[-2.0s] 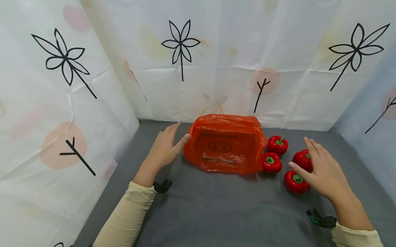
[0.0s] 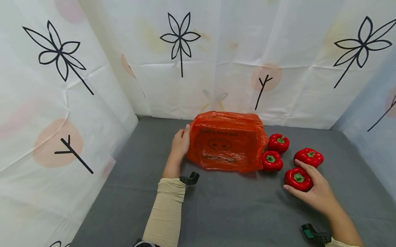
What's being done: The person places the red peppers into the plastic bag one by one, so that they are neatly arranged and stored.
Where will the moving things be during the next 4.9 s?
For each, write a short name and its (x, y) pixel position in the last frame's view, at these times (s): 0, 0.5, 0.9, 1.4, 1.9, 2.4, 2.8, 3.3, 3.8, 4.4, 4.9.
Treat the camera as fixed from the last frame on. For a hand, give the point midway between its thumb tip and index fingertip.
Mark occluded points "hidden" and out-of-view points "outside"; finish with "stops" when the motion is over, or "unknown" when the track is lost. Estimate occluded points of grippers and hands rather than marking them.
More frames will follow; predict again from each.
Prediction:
red bell pepper: (298, 180) (298, 180) (298, 180) (296, 179) (281, 177) (243, 172) (221, 168) (215, 150) (210, 144) stops
right hand: (290, 174) (294, 177) (295, 178) (295, 177) (282, 176) (243, 172) (219, 168) (212, 150) (206, 144) (206, 140) (208, 141)

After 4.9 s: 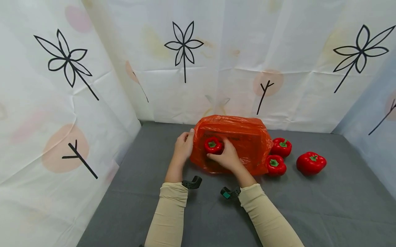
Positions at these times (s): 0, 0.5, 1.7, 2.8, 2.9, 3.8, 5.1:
right hand: (212, 146) (214, 146) (214, 143) (215, 146) (216, 148) (231, 160) (277, 154)

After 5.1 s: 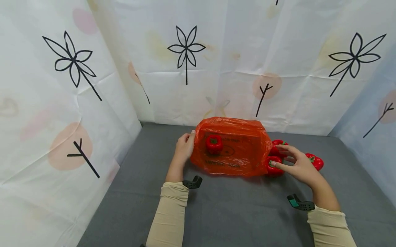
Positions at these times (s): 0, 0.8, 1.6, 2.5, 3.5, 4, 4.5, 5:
red bell pepper: (274, 166) (274, 166) (275, 165) (275, 165) (276, 162) (279, 158) (282, 152) (281, 150)
right hand: (276, 155) (272, 161) (269, 165) (270, 165) (274, 162) (277, 157) (282, 150) (280, 149)

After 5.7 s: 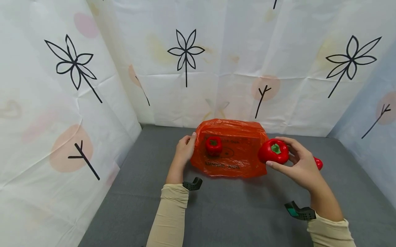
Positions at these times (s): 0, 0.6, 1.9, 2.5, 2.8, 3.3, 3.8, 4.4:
red bell pepper: (273, 152) (254, 155) (231, 147) stops
right hand: (273, 152) (252, 155) (230, 148) (230, 147) (229, 147) (230, 148) (227, 150) (264, 141)

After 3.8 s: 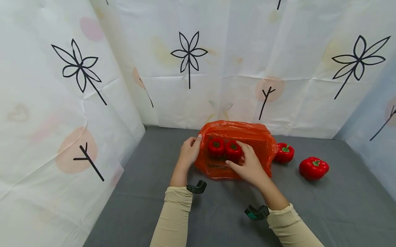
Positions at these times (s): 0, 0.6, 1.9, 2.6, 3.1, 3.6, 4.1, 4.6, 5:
red bell pepper: (313, 169) (313, 169) (313, 169) (313, 169) (313, 169) (314, 168) (312, 165) (310, 158) (307, 154)
right hand: (231, 152) (267, 143) (320, 150) (318, 158) (315, 161) (314, 163) (314, 160) (312, 154) (309, 150)

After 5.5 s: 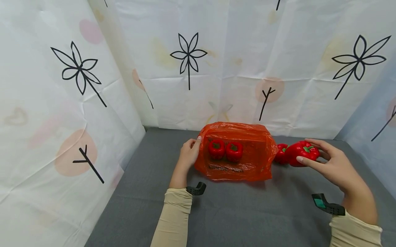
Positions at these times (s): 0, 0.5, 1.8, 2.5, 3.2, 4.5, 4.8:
red bell pepper: (302, 154) (295, 153) (262, 158) (226, 161) (218, 161) stops
right hand: (303, 149) (296, 148) (262, 156) (223, 160) (214, 161) (215, 161) (220, 158)

